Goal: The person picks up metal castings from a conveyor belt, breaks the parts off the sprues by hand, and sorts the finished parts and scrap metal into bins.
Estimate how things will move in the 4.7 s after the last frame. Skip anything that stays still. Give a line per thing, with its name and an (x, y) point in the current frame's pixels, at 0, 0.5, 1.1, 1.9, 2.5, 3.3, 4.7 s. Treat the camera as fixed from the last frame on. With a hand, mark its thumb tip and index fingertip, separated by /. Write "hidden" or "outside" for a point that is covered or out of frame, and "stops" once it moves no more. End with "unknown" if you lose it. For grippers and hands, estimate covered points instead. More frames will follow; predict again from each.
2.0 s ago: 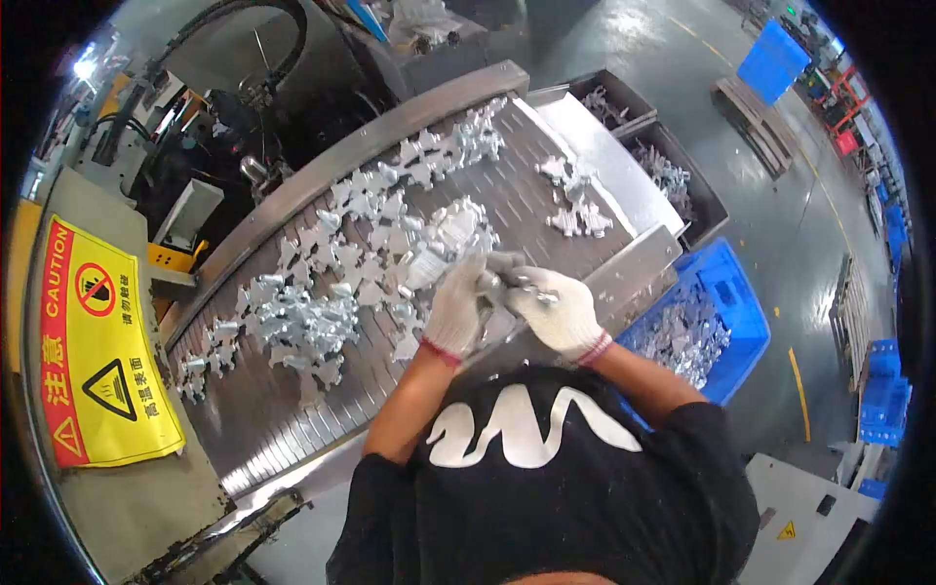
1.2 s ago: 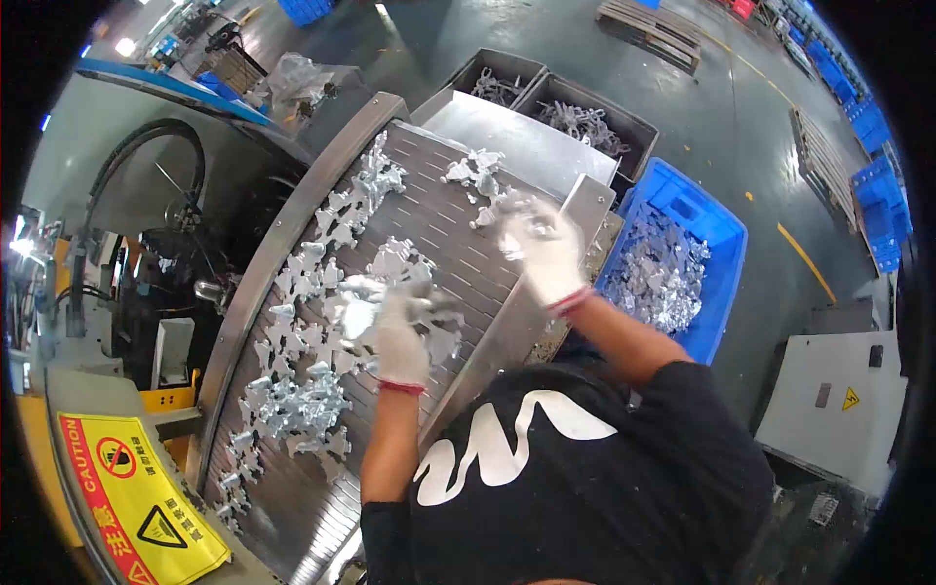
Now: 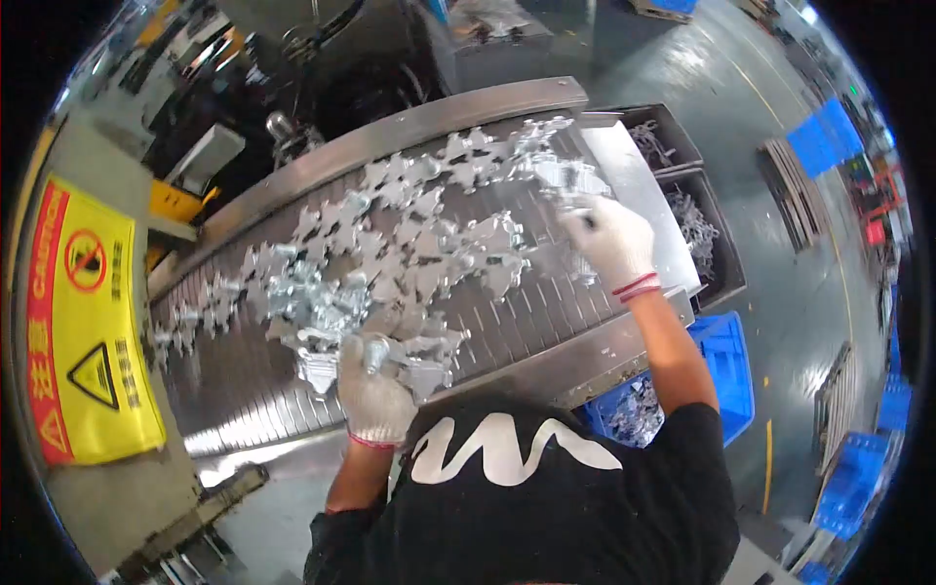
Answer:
silver metal casting with sprue: (417, 358) (413, 322) (491, 363) (515, 342) (625, 287) hidden hidden
silver metal casting with sprue: (563, 178) (498, 247) (498, 247) (498, 247) (498, 247) hidden hidden
silver metal casting with sprue: (534, 142) (534, 142) (534, 142) (534, 142) (534, 142) (542, 137) (487, 375)
left hand: (335, 347)/(375, 339) (357, 310)/(396, 276) (474, 389)/(475, 345) (540, 342)/(535, 343) (611, 305)/(591, 292) (525, 306)/(516, 292) (502, 337)/(508, 348)
right hand: (562, 219)/(566, 214) (439, 327)/(427, 313) (513, 372)/(523, 349) (509, 371)/(513, 362) (645, 407)/(670, 387) (571, 140)/(571, 139) (502, 416)/(520, 404)

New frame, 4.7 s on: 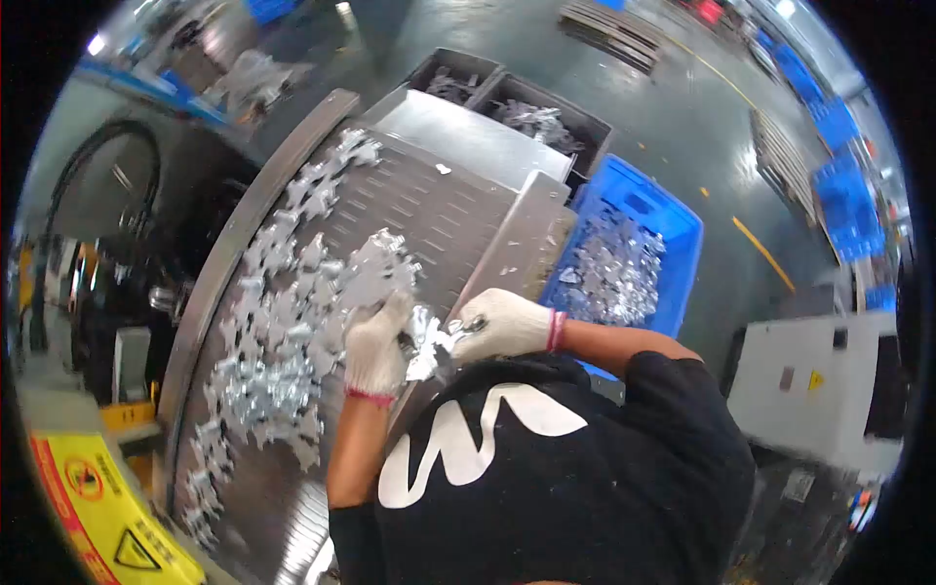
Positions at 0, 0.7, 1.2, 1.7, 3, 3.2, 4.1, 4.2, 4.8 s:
silver metal casting with sprue: (431, 339) (441, 304) (430, 330) (399, 308) hidden hidden hidden hidden hidden
silver metal casting with sprue: (348, 151) (348, 151) (348, 151) (348, 151) (350, 142) (330, 187) (431, 313) (433, 326) (399, 342)
left hand: (401, 293)/(417, 299) (386, 273)/(411, 266) (403, 353)/(387, 307) (410, 317)/(410, 312) (439, 299)/(427, 293) (453, 326)/(444, 323) (369, 314)/(395, 282) (378, 317)/(403, 286) (349, 340)/(385, 343)
right hand: (460, 358)/(470, 339) (523, 279)/(518, 270) (457, 331)/(447, 314) (452, 257)/(450, 249) (367, 164)/(368, 145) (333, 159)/(331, 153) (450, 328)/(430, 311) (443, 354)/(418, 337) (402, 394)/(387, 375)

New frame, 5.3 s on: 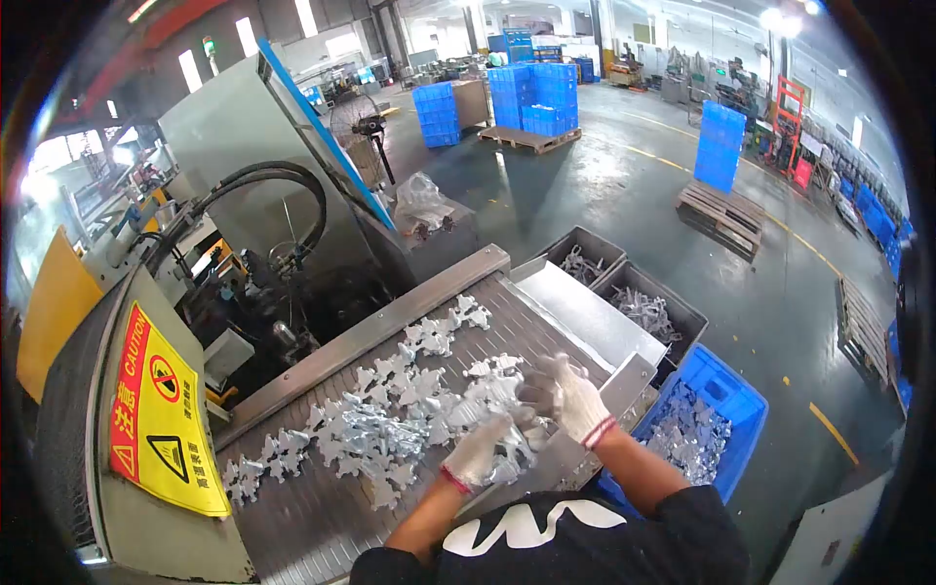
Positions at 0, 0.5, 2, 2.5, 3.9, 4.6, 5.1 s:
silver metal casting with sprue: (515, 446) (515, 403) (531, 435) (536, 441) (577, 355) stops
left hand: (509, 415)/(531, 416) (532, 413)/(534, 414) (514, 432)/(512, 423) (532, 404)/(543, 411) (548, 407)/(555, 385) stops
right hand: (544, 385)/(534, 373) (539, 368)/(542, 353) (550, 408)/(548, 396) (550, 428)/(539, 429) (666, 449)/(680, 426) (640, 467)/(659, 442) (705, 437)/(714, 428)

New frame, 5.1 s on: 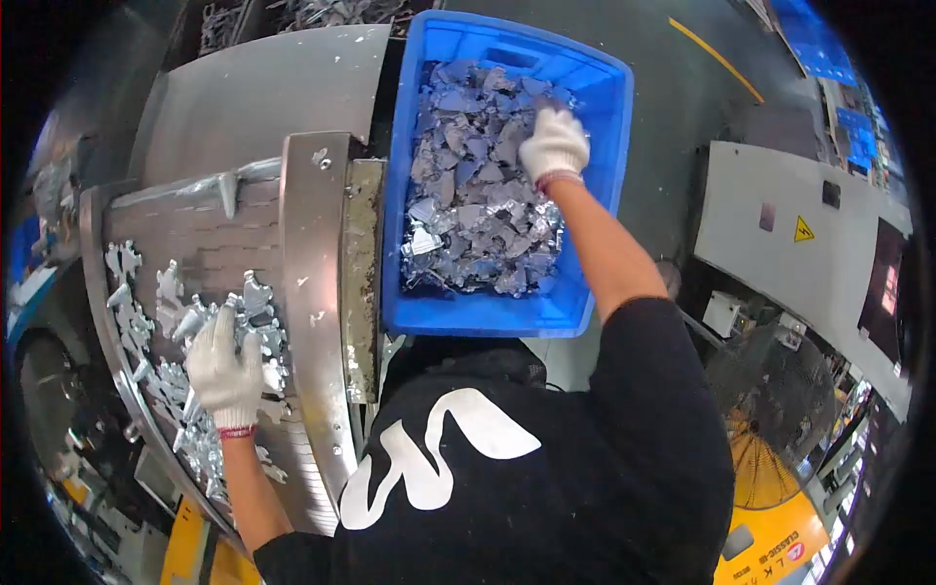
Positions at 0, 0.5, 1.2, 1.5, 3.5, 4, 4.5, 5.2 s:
silver metal casting with sprue: hidden (270, 376) (285, 454) (289, 491) (280, 507) stops
silver metal casting with sprue: hidden hidden hidden hidden (267, 471) (278, 478) (243, 453) (236, 429)
left hand: (245, 338)/(225, 310) (266, 394)/(258, 394) (285, 468)/(287, 475) (286, 509)/(281, 509) (219, 466)/(221, 445) (252, 465)/(249, 437) (192, 452)/(204, 427) (310, 485)/(286, 456)
right hand: (526, 138)/(536, 116) (463, 161)/(477, 134) (185, 334)/(163, 294) (147, 329)/(148, 293) (253, 471)/(240, 453) (217, 491)/(200, 447) (351, 307)/(368, 255) (263, 440)/(245, 417)

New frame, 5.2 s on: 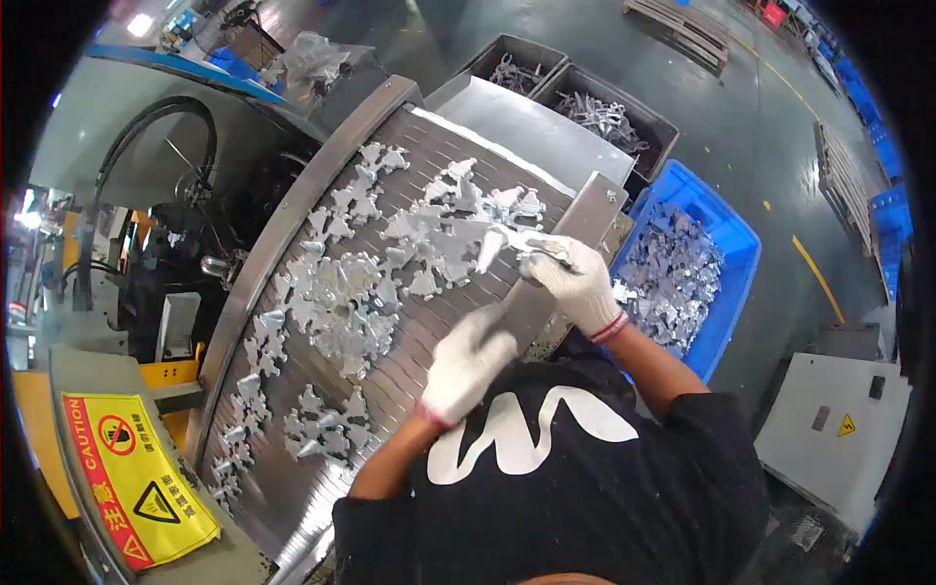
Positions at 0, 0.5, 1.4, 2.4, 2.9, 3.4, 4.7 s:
silver metal casting with sprue: (512, 246) (491, 291) (496, 172) hidden hidden hidden hidden
silver metal casting with sprue: (456, 193) (456, 193) (456, 193) (438, 188) (387, 252) (353, 295) hidden
silver metal casting with sprue: (382, 161) (382, 161) (382, 161) (382, 161) (382, 161) (382, 161) (413, 132)
left hand: (505, 344)/(500, 312) (456, 308)/(458, 300) (522, 200)/(522, 205) (435, 208)/(421, 214) (347, 336)/(326, 339) (366, 362)/(339, 347) (430, 297)/(414, 274)
right hand: (534, 263)/(529, 244) (500, 269)/(493, 257) (585, 277)/(597, 254) (447, 188)/(448, 183) (398, 240)/(399, 241) (381, 255)/(350, 237) (422, 129)/(438, 122)

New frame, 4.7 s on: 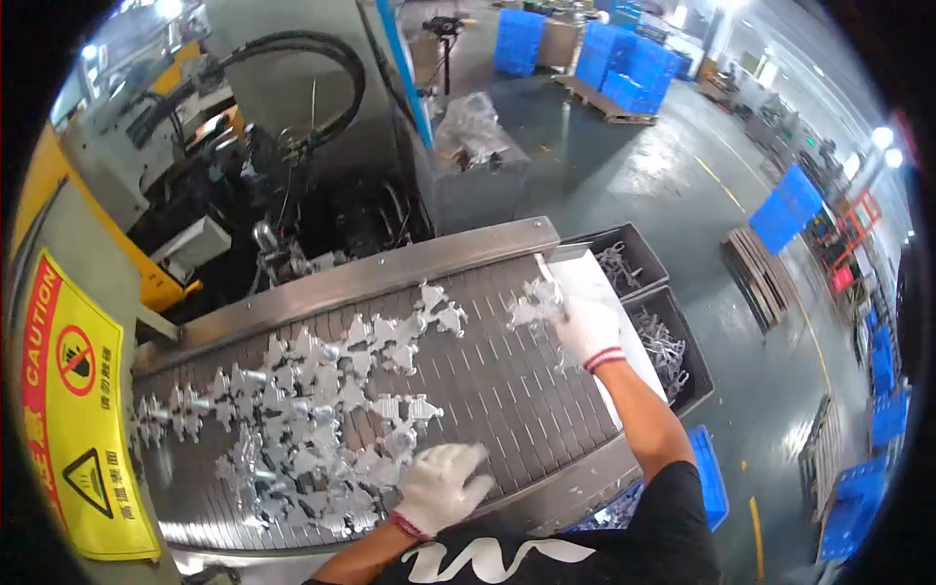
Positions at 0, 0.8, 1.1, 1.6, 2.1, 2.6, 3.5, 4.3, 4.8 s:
silver metal casting with sprue: (538, 304) (503, 479) (494, 480) (497, 430) (483, 431) (492, 445) (518, 479) (531, 436) (599, 421)
left hand: (488, 480)/(482, 451) (491, 455)/(508, 456) (480, 455)/(496, 459) (501, 461)/(500, 444) (480, 439)/(483, 427) (478, 418)/(509, 428) (503, 483)/(515, 473) (543, 459)/(534, 452) (549, 468)/(544, 437)
right hand: (554, 318)/(568, 318) (505, 489)/(501, 483) (525, 468)/(524, 454) (523, 434)/(520, 417) (516, 474)/(521, 454) (616, 512)/(631, 498) (544, 491)/(547, 471) (525, 486)/(524, 478) (623, 521)/(632, 511)

